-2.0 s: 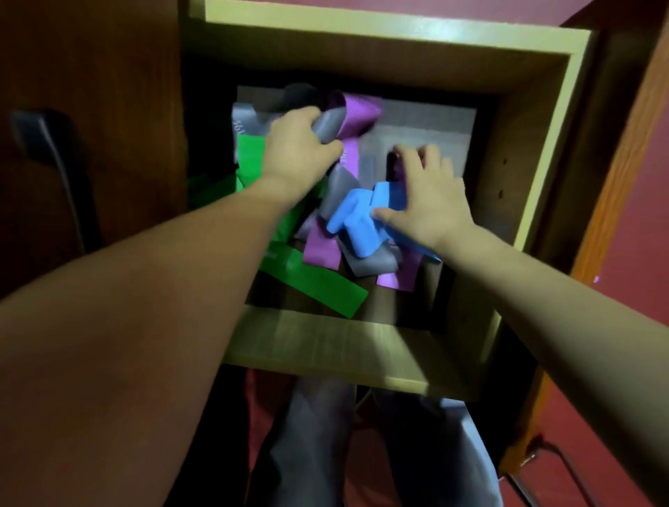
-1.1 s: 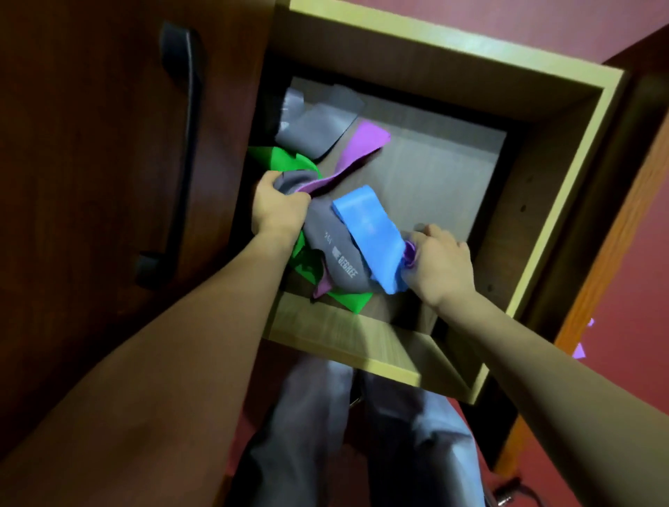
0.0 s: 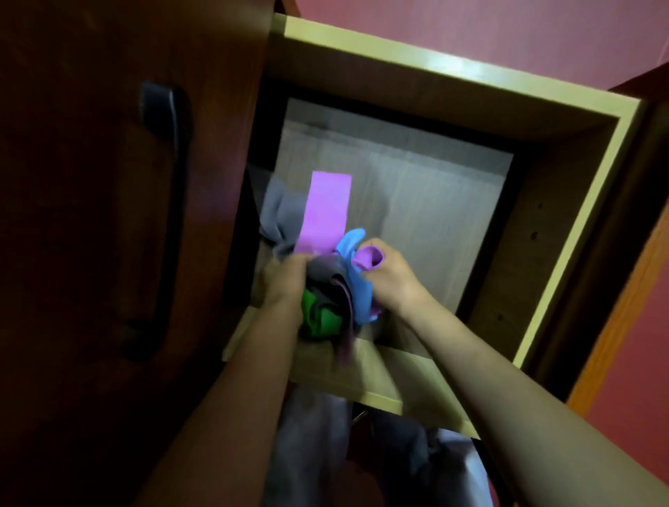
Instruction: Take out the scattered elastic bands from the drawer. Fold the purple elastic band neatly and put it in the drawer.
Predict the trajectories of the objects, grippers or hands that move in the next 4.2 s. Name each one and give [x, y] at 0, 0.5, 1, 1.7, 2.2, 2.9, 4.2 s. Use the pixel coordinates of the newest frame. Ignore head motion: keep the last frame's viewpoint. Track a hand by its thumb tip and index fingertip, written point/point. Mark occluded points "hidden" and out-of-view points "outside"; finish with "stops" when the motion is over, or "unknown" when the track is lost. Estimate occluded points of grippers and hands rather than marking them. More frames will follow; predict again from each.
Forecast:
bunch of colored elastic bands: [329, 267] [477, 318] outside outside [638, 432] [550, 340] [544, 324]
purple elastic bands: [326, 209] [436, 245] outside outside [645, 389] [580, 347] [589, 329]
gray elastic band: hidden hidden hidden hidden hidden [540, 296] [528, 283]
blue elastic band: [358, 272] [507, 284] outside outside outside [605, 329] [605, 329]
left hand: [318, 253]/[313, 248] [427, 285]/[479, 301] outside outside [636, 414]/[622, 377] [561, 331]/[562, 298] [565, 316]/[571, 320]
right hand: [353, 270]/[357, 260] [482, 267]/[502, 277] outside outside outside [650, 379]/[653, 367] [580, 319]/[596, 325]

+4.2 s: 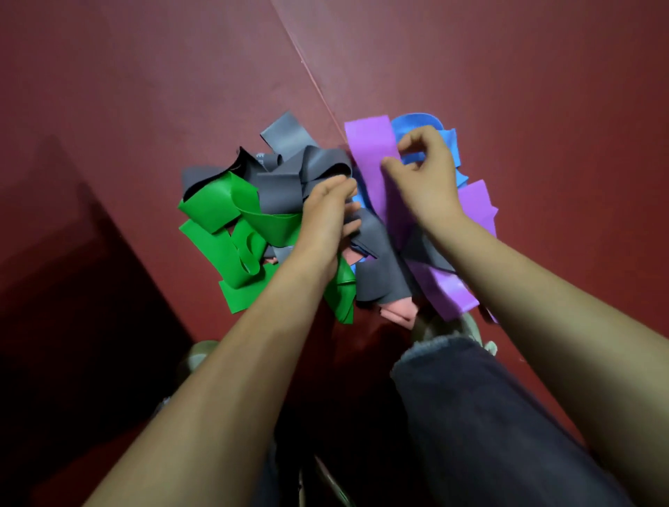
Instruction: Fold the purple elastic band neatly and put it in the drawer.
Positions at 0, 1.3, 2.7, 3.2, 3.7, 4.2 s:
purple elastic bands: [378, 167] [439, 189] [400, 116] [389, 86] [458, 59] [416, 137]
left hand: [353, 180]/[358, 179] [421, 156]/[447, 162] [371, 64]/[413, 73] outside/[419, 8] [427, 9]/[470, 37] [400, 104]/[428, 119]
right hand: [386, 163]/[398, 152] [477, 173]/[488, 175] [413, 167]/[414, 170] [408, 181]/[408, 181] [484, 226]/[494, 204] [499, 160]/[525, 152]

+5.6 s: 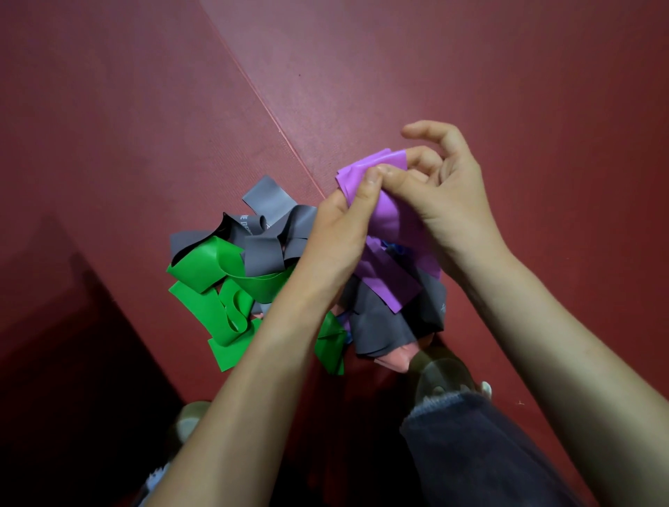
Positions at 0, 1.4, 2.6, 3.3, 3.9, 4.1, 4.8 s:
purple elastic bands: [384, 204] [346, 135] hidden [309, 260] [345, 276] [365, 283] [310, 278]
left hand: [374, 170]/[401, 170] [308, 39]/[366, 69] unknown
right hand: [369, 170]/[401, 129] [406, 243]/[397, 238] unknown

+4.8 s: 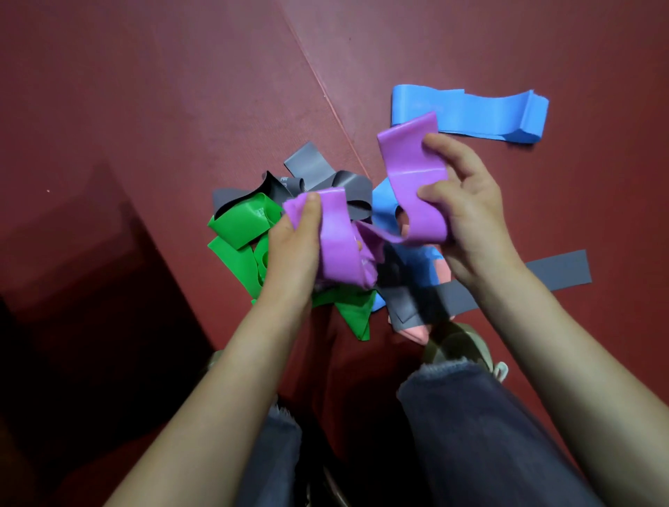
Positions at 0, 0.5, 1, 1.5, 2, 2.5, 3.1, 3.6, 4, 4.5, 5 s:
purple elastic bands: [350, 235] [364, 219] [369, 213] [362, 127] [374, 160] [392, 170] [387, 168] [369, 217] [357, 202] [354, 194] [360, 169]
left hand: [316, 192]/[333, 210] [335, 166]/[365, 181] [362, 176]/[383, 183] [349, 63]/[393, 73] [360, 64]/[406, 80] [387, 132]/[413, 131] [384, 195]/[394, 185] [348, 201]/[361, 208] [334, 197]/[352, 192] [364, 177]/[362, 155] [356, 121]/[335, 104]
right hand: [420, 194]/[421, 142] [359, 224]/[360, 193] [358, 221]/[372, 187] [395, 212]/[390, 183] [375, 241]/[367, 240] [423, 176]/[401, 131] [392, 159]/[398, 150] [389, 202]/[368, 183] [389, 198]/[358, 170] [411, 182]/[391, 124] [357, 178]/[341, 166]

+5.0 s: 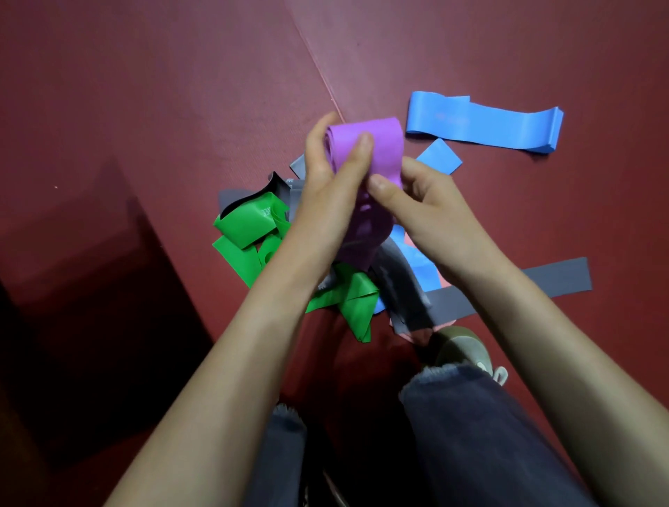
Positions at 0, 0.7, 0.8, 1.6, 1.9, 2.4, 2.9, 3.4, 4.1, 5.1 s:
purple elastic bands: [368, 172] [390, 166] [387, 176] [372, 207] [360, 200] [380, 178] [377, 191] hidden hidden hidden
left hand: [366, 126]/[344, 109] [379, 207]/[391, 202] [379, 195]/[391, 198] [378, 182]/[390, 175] [370, 182]/[369, 160] [341, 164]/[385, 183] [335, 134]/[397, 174] [444, 48]/[442, 5] unknown
right hand: [365, 182]/[349, 169] [391, 136]/[391, 106] [386, 150]/[389, 97] [391, 188]/[381, 129] [390, 169]/[369, 175] [394, 186]/[401, 145] [392, 203]/[403, 179] [427, 121]/[453, 29] unknown

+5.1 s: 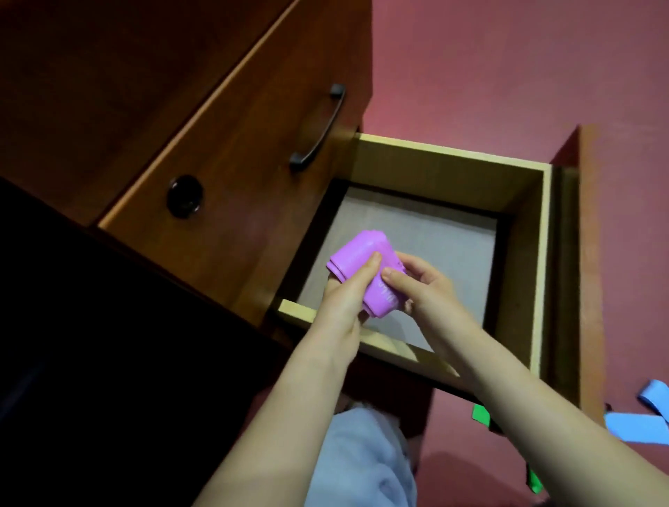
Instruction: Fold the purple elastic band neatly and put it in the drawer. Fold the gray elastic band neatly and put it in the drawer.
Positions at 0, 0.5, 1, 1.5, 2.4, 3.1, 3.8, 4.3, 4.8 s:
purple elastic bands: [369, 270] [319, 259] [303, 272] [309, 287] hidden hidden hidden hidden hidden
gray elastic band: hidden hidden hidden hidden [581, 384] [581, 384] [586, 383] [602, 386] [567, 376]
left hand: [383, 257]/[382, 253] [337, 270]/[320, 246] [314, 283]/[319, 275] [435, 291]/[446, 280] outside [567, 417]/[578, 413] [565, 395]/[552, 373] [612, 396]/[612, 399] [589, 364]/[600, 365]
right hand: [383, 273]/[377, 255] [330, 274]/[326, 264] [315, 280]/[315, 272] [440, 299]/[425, 293] outside [605, 413]/[597, 404] [590, 379]/[588, 377] [609, 379]/[620, 374] [558, 392]/[536, 398]

